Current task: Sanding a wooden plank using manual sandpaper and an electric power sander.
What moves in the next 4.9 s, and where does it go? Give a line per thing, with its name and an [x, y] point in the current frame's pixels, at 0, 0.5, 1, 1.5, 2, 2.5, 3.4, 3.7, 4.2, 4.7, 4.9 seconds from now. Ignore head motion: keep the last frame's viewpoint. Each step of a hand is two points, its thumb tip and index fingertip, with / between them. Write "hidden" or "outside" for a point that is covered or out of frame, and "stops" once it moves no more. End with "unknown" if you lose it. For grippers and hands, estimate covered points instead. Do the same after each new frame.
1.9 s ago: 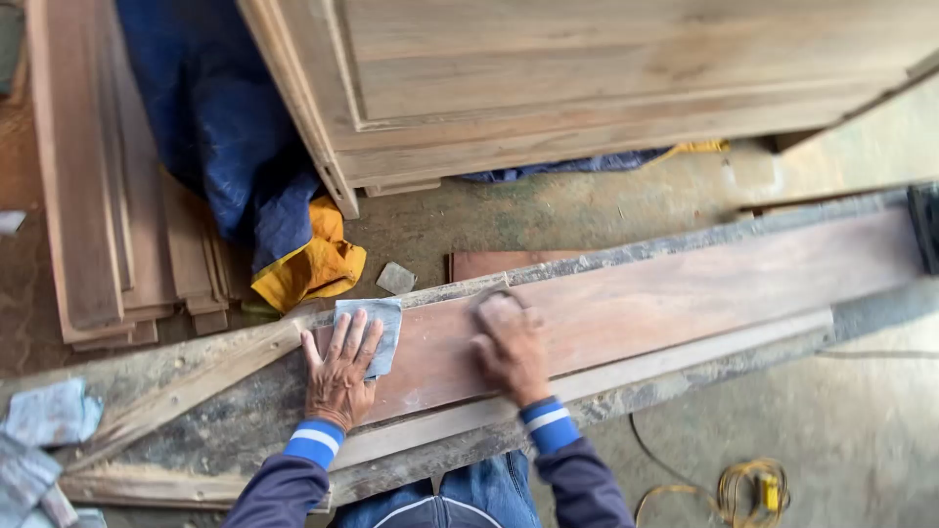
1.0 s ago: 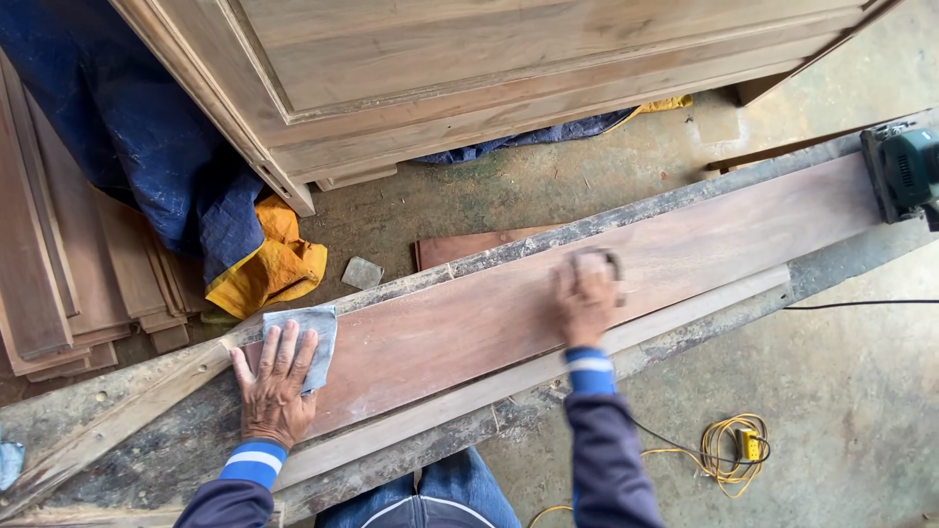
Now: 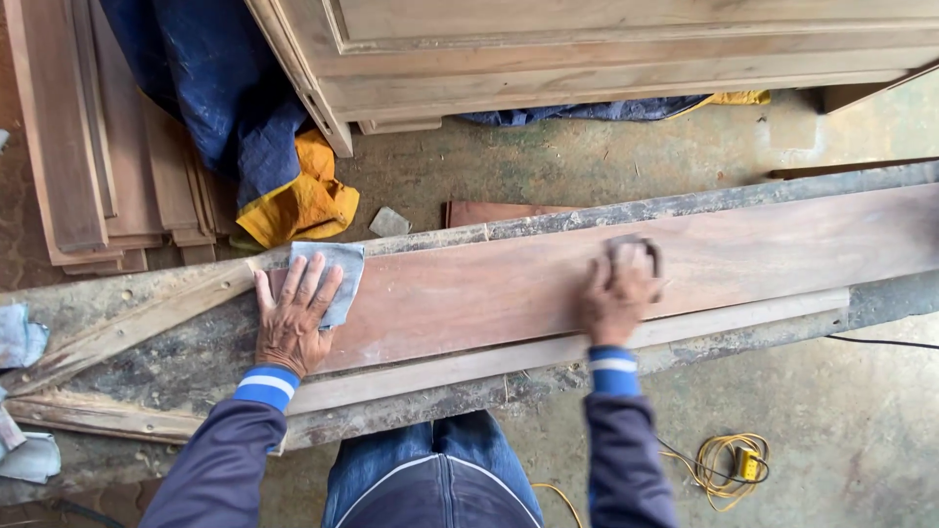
light blue-gray sandpaper sheet: [326, 280] [326, 277] [325, 277] [326, 278] [327, 277] [327, 278] [322, 271] [323, 268] [324, 275] [368, 299] [438, 287]
dark brown sandpaper pad: [631, 264] [619, 310] [577, 321] [574, 291] [560, 286] [537, 288] [610, 272] [473, 317] [436, 317] [657, 269] [569, 237]
left hand: [337, 322]/[340, 270] [339, 318]/[341, 267] [338, 319]/[337, 268] [337, 320]/[340, 269] [338, 322]/[340, 266] [337, 324]/[340, 267] [339, 311]/[336, 259] [340, 309]/[337, 259] [340, 317]/[337, 264] [414, 318]/[377, 285] [476, 297]/[440, 274]
right hand: [588, 264]/[607, 246] [581, 314]/[607, 295] [526, 343]/[570, 309] [530, 304]/[565, 273] [513, 300]/[544, 271] [486, 305]/[510, 277] [563, 273]/[586, 257] [440, 334]/[466, 303] [410, 348]/[420, 314] [638, 308]/[640, 269] [564, 281]/[548, 244]

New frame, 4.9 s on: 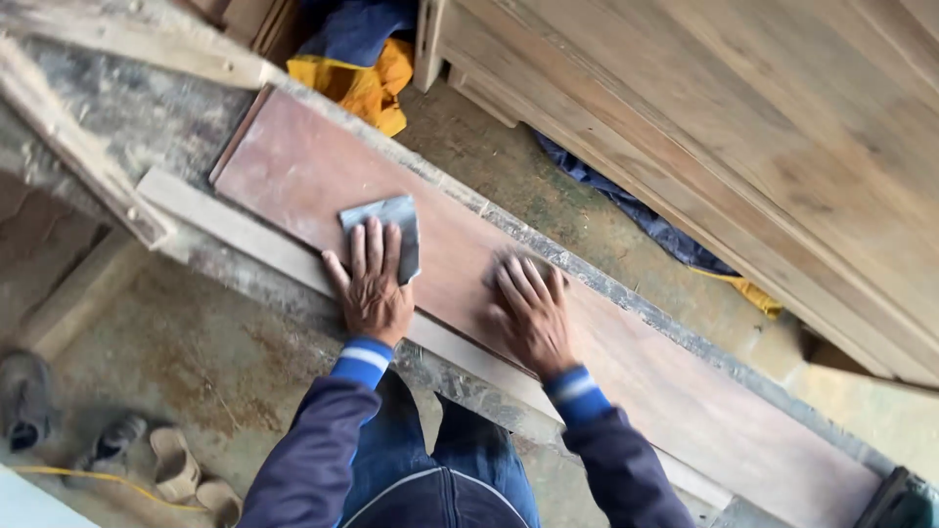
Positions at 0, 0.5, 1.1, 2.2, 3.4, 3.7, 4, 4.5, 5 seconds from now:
light blue-gray sandpaper sheet: [381, 236] [386, 253] [390, 276] stops
dark brown sandpaper pad: [524, 276] [618, 338] [606, 321] [483, 263] [496, 229] [544, 273] [453, 221] [480, 243] [631, 346]
left hand: [409, 271]/[391, 226] [422, 274]/[388, 242] [420, 292]/[389, 264] [425, 298]/[393, 272] [423, 297]/[391, 270] [424, 302]/[394, 272] [424, 299]/[392, 271] [430, 300]/[396, 272] [424, 297]/[391, 266]
right hand: [493, 311]/[501, 269] [602, 380]/[601, 338] [600, 368]/[583, 321] [482, 314]/[465, 268] [493, 281]/[480, 236] [544, 317]/[529, 272] [456, 270]/[439, 226] [480, 283]/[456, 245] [633, 384]/[620, 348]

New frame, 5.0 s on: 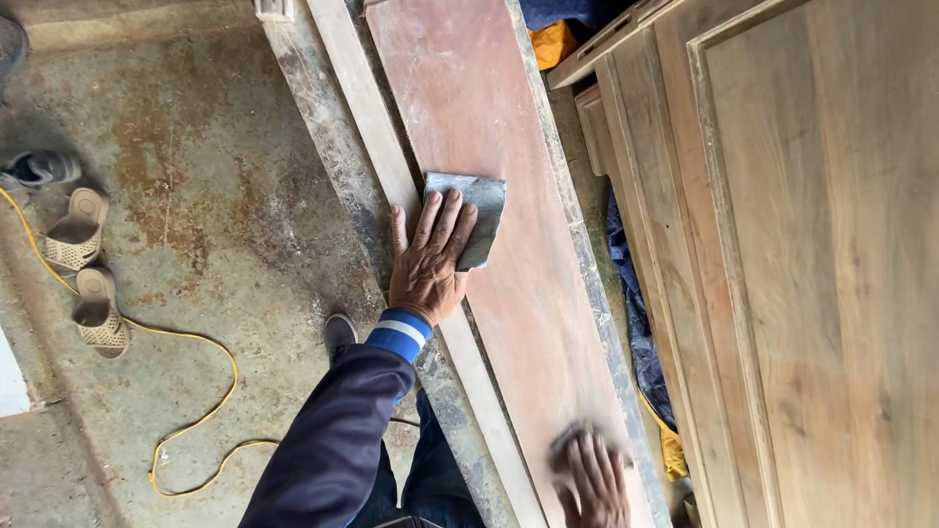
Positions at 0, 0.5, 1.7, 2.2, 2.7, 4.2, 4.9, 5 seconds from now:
light blue-gray sandpaper sheet: [464, 219] [467, 211] [550, 249] [595, 323] [626, 418] [497, 40] outside outside
dark brown sandpaper pad: [585, 450] [584, 342] outside outside outside [523, 271] [487, 205] [482, 195]
left hand: [468, 256]/[470, 205] [476, 246]/[475, 202] [570, 340]/[589, 304] [555, 326]/[604, 322] [600, 436]/[634, 414] [483, 86]/[507, 35] outside outside
right hand: [558, 481]/[576, 444] [561, 375]/[572, 335] outside/[610, 524] outside/[610, 525] outside/[610, 524] [476, 282]/[506, 245] [437, 235]/[468, 187] [431, 224]/[463, 176]

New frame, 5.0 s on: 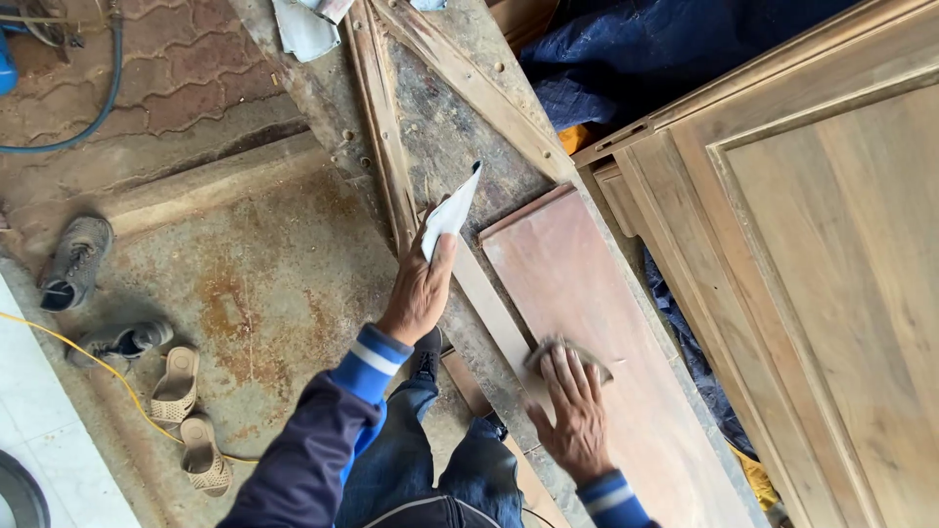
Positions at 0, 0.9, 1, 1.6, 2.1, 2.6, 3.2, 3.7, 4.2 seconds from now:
light blue-gray sandpaper sheet: [450, 214] [404, 279] [390, 283] [500, 342] stops
dark brown sandpaper pad: [566, 365] [527, 283] [560, 343] [550, 255] [548, 241] [550, 214] [547, 222] [557, 219] [577, 243]
left hand: [451, 236]/[449, 204] [407, 305]/[393, 257] [399, 308]/[385, 260] [511, 379]/[506, 331] stops
right hand: [525, 397]/[545, 350] [489, 321]/[507, 275] [525, 374]/[541, 331] [527, 283]/[526, 248] [525, 274]/[524, 241] [527, 247]/[529, 211] [527, 258]/[530, 220] [535, 253]/[540, 215] [547, 274]/[553, 234]

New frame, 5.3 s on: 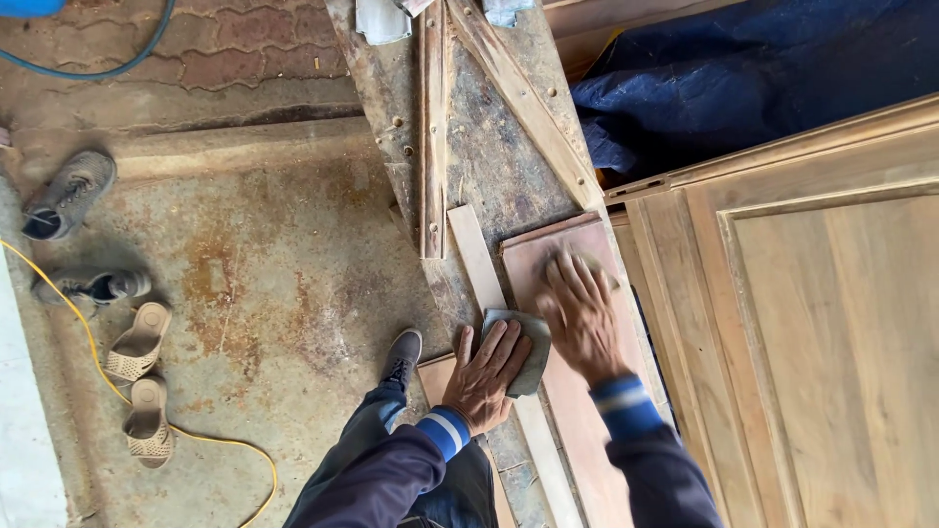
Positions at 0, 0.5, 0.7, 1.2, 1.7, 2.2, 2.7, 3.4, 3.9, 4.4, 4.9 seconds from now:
light blue-gray sandpaper sheet: [516, 349] [517, 349] [516, 348] [511, 348] [515, 349] [519, 352] [519, 350] [524, 351] [523, 336] [635, 442] [600, 229]
dark brown sandpaper pad: [575, 273] [563, 252] [556, 283] [541, 285] [566, 266] [573, 239] [608, 303] [653, 367] [667, 403] outside outside
left hand: [519, 383]/[526, 339] [519, 385]/[527, 340] [519, 380]/[526, 335] [518, 382]/[526, 336] [518, 382]/[526, 338] [522, 383]/[529, 339] [519, 383]/[531, 340] [523, 383]/[538, 340] [528, 374]/[544, 330] [618, 464]/[651, 431] [611, 278]/[624, 237]
right hand: [544, 296]/[552, 262] [530, 279]/[542, 243] [525, 308]/[538, 268] [503, 314]/[518, 273] [534, 295]/[543, 260] [539, 273]/[553, 239] [576, 326]/[593, 290] [614, 376]/[641, 349] [630, 408]/[661, 382] outside outside

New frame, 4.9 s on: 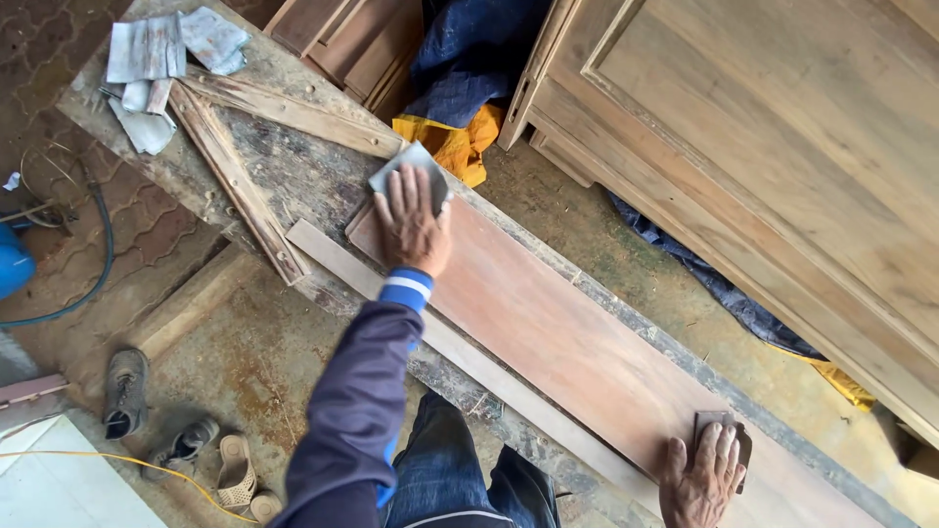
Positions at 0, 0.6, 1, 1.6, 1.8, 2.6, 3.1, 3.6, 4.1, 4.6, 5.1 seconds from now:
light blue-gray sandpaper sheet: [409, 179] [417, 215] [675, 383] [501, 270] [564, 333] [489, 381] [486, 393] [492, 400] stops
dark brown sandpaper pad: [722, 444] [725, 448] [726, 448] [730, 449] [727, 444] [645, 415] [492, 321] [407, 279] [378, 262] [385, 251] [379, 239]
left hand: [455, 208]/[433, 170] [473, 243]/[446, 207] [662, 416]/[689, 373] [532, 297]/[500, 260] [560, 362]/[572, 317] [474, 400]/[505, 374] [478, 426]/[504, 390] [486, 422]/[510, 385] [483, 411]/[507, 385] stops
right hand: [672, 442]/[715, 426] [678, 444]/[718, 427] [679, 447]/[719, 427] [676, 447]/[720, 427] [678, 443]/[720, 426] [624, 439]/[632, 404] [474, 354]/[469, 313] [393, 320]/[385, 279] [364, 308]/[357, 265] [365, 295]/[366, 255] [362, 285]/[359, 247]

